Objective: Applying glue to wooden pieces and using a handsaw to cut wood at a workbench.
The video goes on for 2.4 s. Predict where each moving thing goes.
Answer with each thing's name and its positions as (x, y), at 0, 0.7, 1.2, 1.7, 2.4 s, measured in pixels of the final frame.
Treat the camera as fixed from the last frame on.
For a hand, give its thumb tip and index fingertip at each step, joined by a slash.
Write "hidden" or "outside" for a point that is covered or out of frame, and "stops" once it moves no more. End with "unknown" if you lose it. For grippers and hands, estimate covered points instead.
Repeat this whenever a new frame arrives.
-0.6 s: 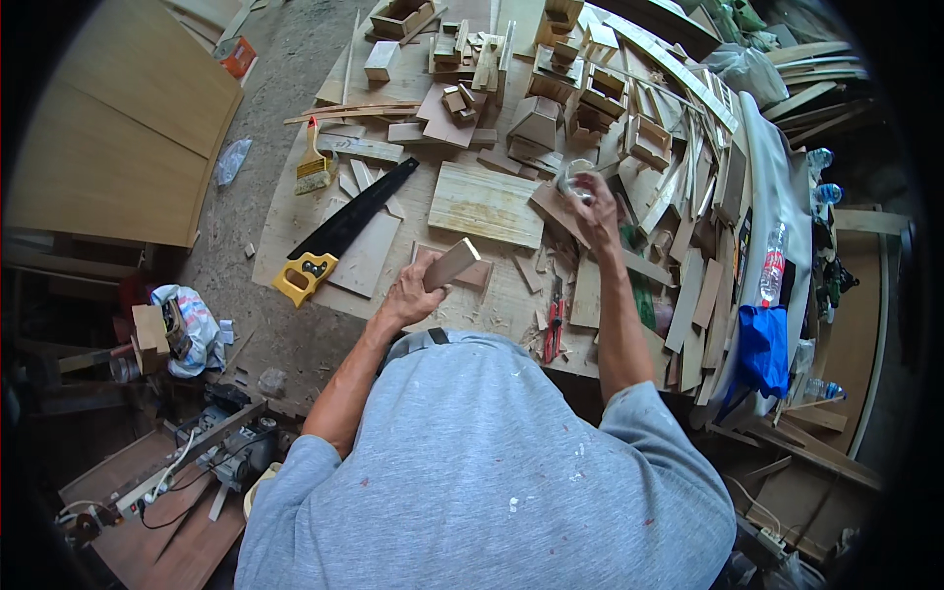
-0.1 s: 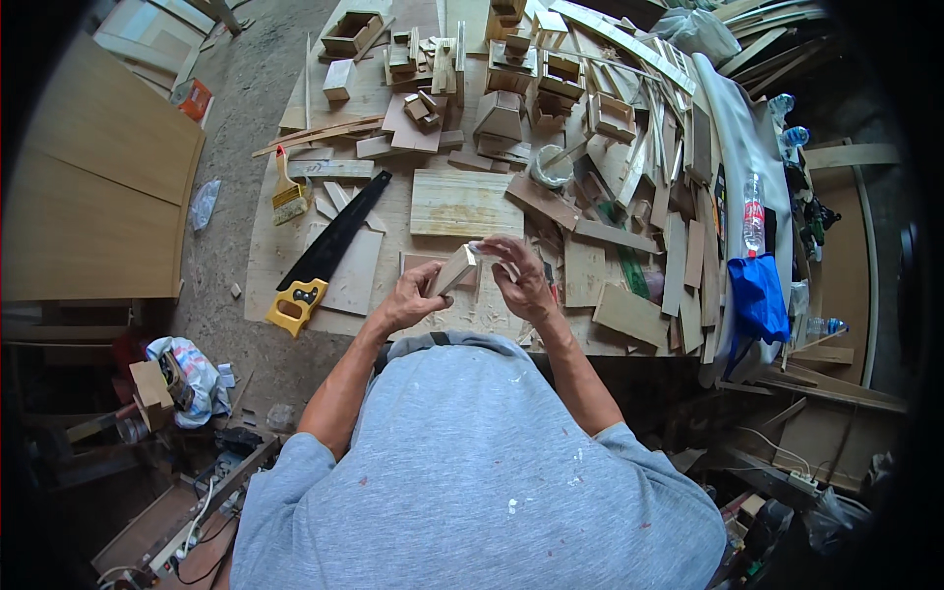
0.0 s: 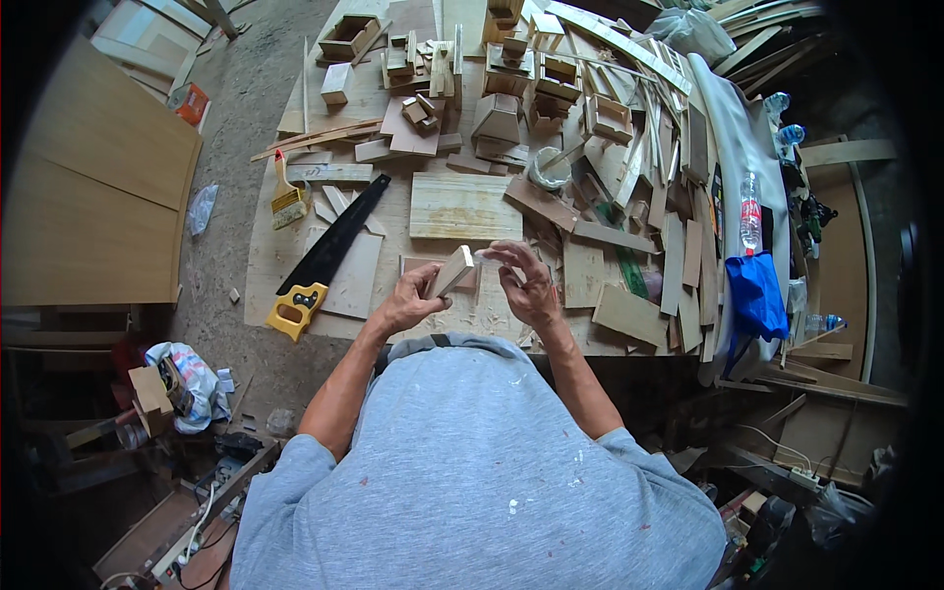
left hand: (450, 304)/(454, 272) (450, 302)/(454, 270) (452, 308)/(458, 276) (449, 303)/(453, 272) (445, 282)/(445, 272)
right hand: (500, 272)/(491, 243) (502, 294)/(492, 248) (508, 297)/(486, 254) (505, 297)/(483, 259) (552, 181)/(560, 162)

